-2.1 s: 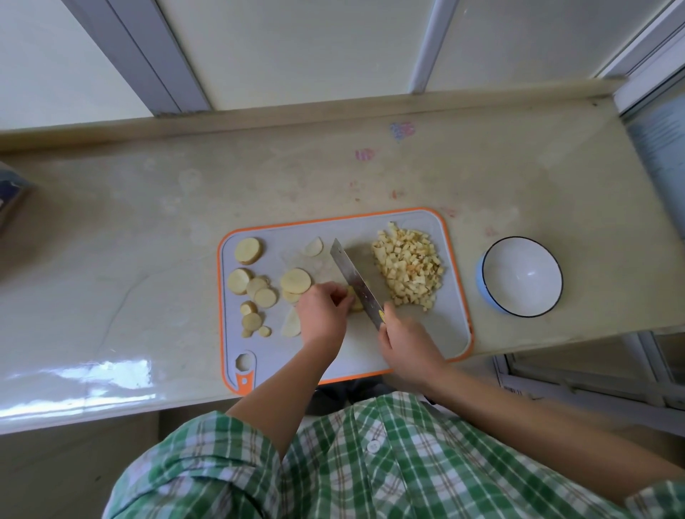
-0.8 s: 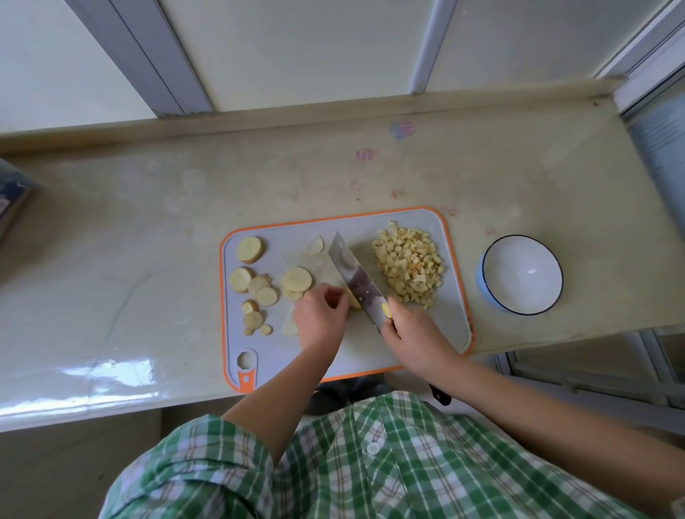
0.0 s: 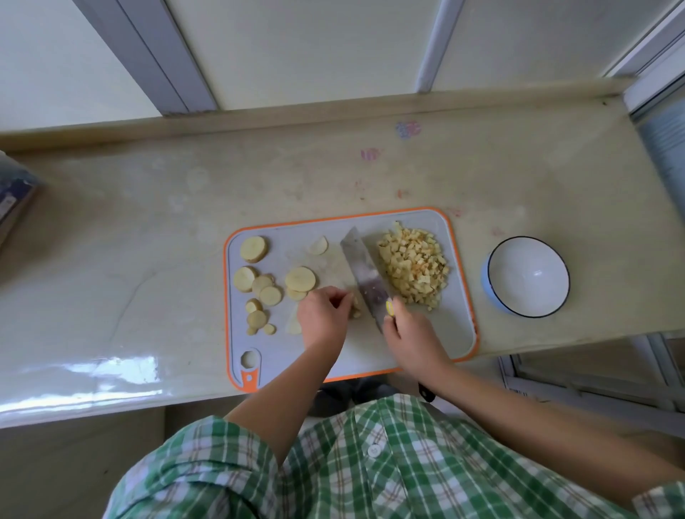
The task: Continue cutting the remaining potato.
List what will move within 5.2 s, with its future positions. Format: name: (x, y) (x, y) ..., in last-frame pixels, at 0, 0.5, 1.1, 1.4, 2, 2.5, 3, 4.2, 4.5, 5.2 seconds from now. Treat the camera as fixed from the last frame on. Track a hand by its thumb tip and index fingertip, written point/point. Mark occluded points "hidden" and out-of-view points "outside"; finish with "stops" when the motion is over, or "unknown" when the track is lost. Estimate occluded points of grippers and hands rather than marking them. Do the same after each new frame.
cleaver with black handle: (372, 287) (394, 292) (400, 274) (386, 258) (372, 253) (379, 264) (394, 273) (377, 289) (377, 295) (370, 291)
thick stack of potato slices: (254, 248) (254, 248) (254, 248) (253, 246) (278, 249) (301, 271) (343, 295) (352, 297) stops
left hand: (348, 292)/(350, 298) (310, 286)/(315, 295) (306, 285)/(289, 270) (264, 264)/(250, 252) (290, 260)/(279, 238) (310, 283)/(295, 262) (333, 309)/(348, 278) (348, 293)/(338, 291) stops
right hand: (388, 312)/(388, 310) (410, 320)/(414, 328) (412, 301)/(416, 309) (398, 282)/(403, 289) (385, 277)/(387, 283) (391, 290)/(392, 291) (410, 300)/(411, 303) (406, 315)/(415, 325) (408, 321)/(414, 326) (397, 319)/(396, 321)

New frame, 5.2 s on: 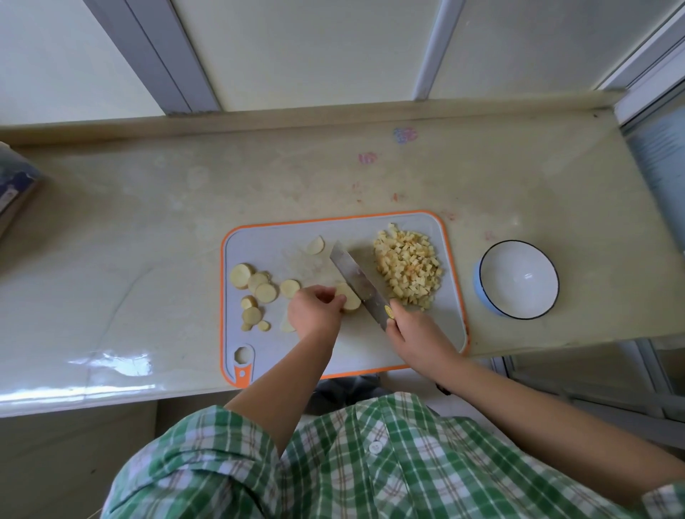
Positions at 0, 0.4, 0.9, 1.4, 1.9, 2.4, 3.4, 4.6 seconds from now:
cleaver with black handle: (364, 290) (365, 295) (357, 294) (359, 295) (348, 290) (354, 292) (345, 279) (375, 273)
thick stack of potato slices: (347, 299) (347, 299) (347, 301) (346, 302) (348, 303) (346, 303) (344, 305) (338, 285)
left hand: (343, 294)/(337, 291) (341, 293)/(336, 291) (342, 293)/(337, 292) (337, 296)/(336, 294) (337, 295)/(337, 298) (335, 297)/(335, 302) (336, 293)/(336, 304) (330, 295)/(327, 275)
right hand: (390, 318)/(389, 320) (396, 319)/(402, 325) (384, 322)/(385, 325) (390, 316)/(396, 322) (373, 317)/(375, 318) (385, 313)/(393, 320) (370, 306)/(378, 313) (392, 300)/(399, 312)

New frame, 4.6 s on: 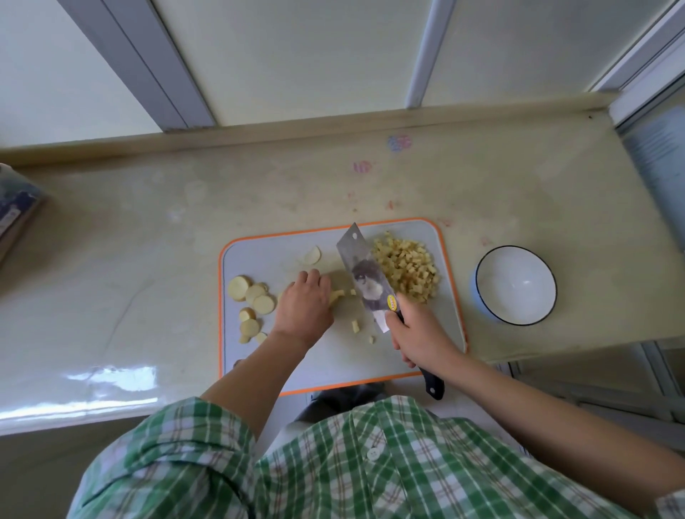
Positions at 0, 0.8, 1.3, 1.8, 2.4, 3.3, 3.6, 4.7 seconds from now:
cleaver with black handle: (370, 282) (387, 284) (390, 282) (372, 283) (359, 287) (357, 288) (359, 285) (352, 294)
left hand: (328, 305)/(323, 285) (337, 306)/(332, 286) (336, 309)/(329, 287) (327, 313)/(320, 288) (327, 312)/(317, 290) (337, 319)/(329, 280) (339, 319)/(324, 285) (327, 311)/(319, 283)
right hand: (388, 310)/(396, 321) (400, 312)/(405, 321) (402, 308)/(404, 317) (389, 314)/(395, 322) (375, 318)/(382, 324) (375, 319)/(383, 328) (377, 315)/(385, 323) (370, 324)/(380, 331)

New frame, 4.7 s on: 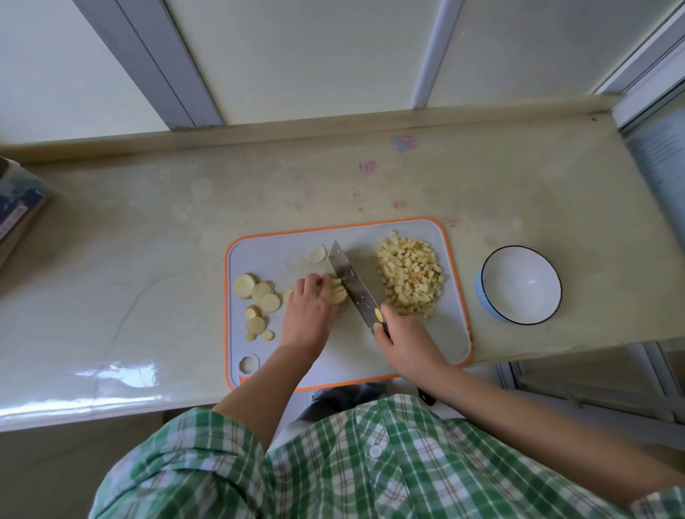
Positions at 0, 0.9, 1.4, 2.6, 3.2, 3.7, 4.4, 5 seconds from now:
cleaver with black handle: (359, 292) (351, 279) (361, 277) (337, 262) (375, 295) (380, 285) (384, 284) (402, 286)
left hand: (333, 309)/(325, 282) (342, 283)/(349, 292) (346, 277)/(356, 290) (327, 263)/(337, 280) (341, 308)/(323, 286) (345, 286)/(331, 274) (337, 285)/(333, 271) (335, 310)/(323, 280)
right hand: (376, 322)/(387, 329) (384, 300)/(375, 266) (389, 282)/(389, 253) (354, 319)/(349, 268) (403, 317)/(422, 332) (413, 301)/(431, 316) (414, 303)/(430, 320) (422, 316)/(430, 333)

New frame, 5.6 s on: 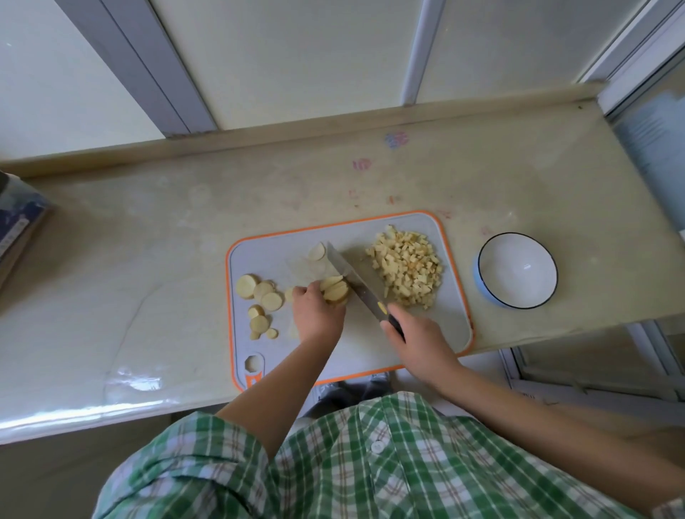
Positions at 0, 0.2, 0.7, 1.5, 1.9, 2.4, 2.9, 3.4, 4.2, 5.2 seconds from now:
cleaver with black handle: (361, 287) (357, 286) (358, 272) (348, 280) (348, 282) (348, 282) (350, 281) (350, 283) (348, 284) (345, 277)
thin pale potato slice: (316, 251) (316, 251) (316, 251) (316, 251) (316, 251) (316, 251) (316, 253) (304, 254) (284, 257) (284, 257)
left hand: (334, 305)/(321, 285) (334, 306)/(326, 286) (341, 304)/(330, 278) (324, 321)/(328, 306) (328, 320)/(329, 308) (307, 279)/(308, 261) (287, 286)/(298, 276) (273, 275)/(279, 269) (330, 310)/(324, 291) (335, 297)/(327, 290)
right hand: (383, 320)/(393, 325) (378, 323)/(389, 329) (378, 299)/(393, 313) (369, 307)/(379, 320) (368, 313)/(375, 324) (370, 311)/(378, 325) (372, 312)/(380, 325) (373, 311)/(381, 325) (369, 314)/(376, 324) (366, 301)/(374, 315)

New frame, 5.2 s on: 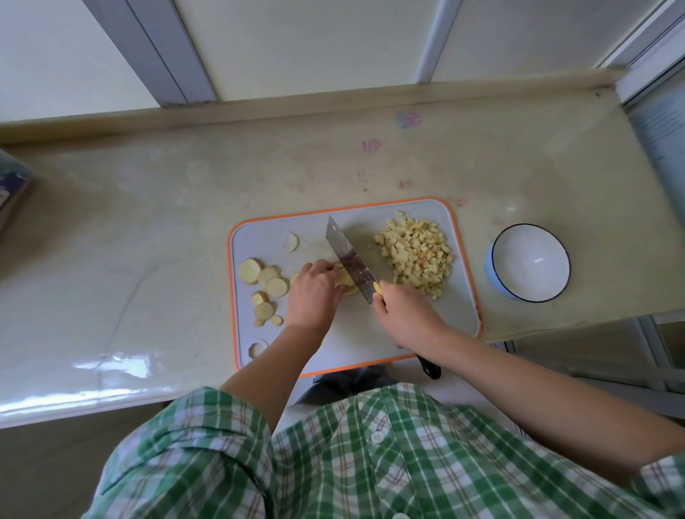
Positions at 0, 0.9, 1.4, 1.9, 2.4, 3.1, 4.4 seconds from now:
cleaver with black handle: (355, 265) (350, 263) (343, 263) (347, 267) (339, 270) (336, 272) (363, 258)
left hand: (342, 285)/(334, 277) (336, 293)/(331, 282) (338, 291)/(335, 283) (329, 289)/(323, 283) (329, 285)/(330, 282) (312, 286)/(310, 277) (267, 278)/(273, 269)
right hand: (377, 290)/(385, 305) (373, 287)/(383, 302) (362, 293)/(371, 306) (369, 290)/(380, 304) (360, 297)/(366, 307) (355, 295)/(367, 312) (381, 278)/(392, 296)

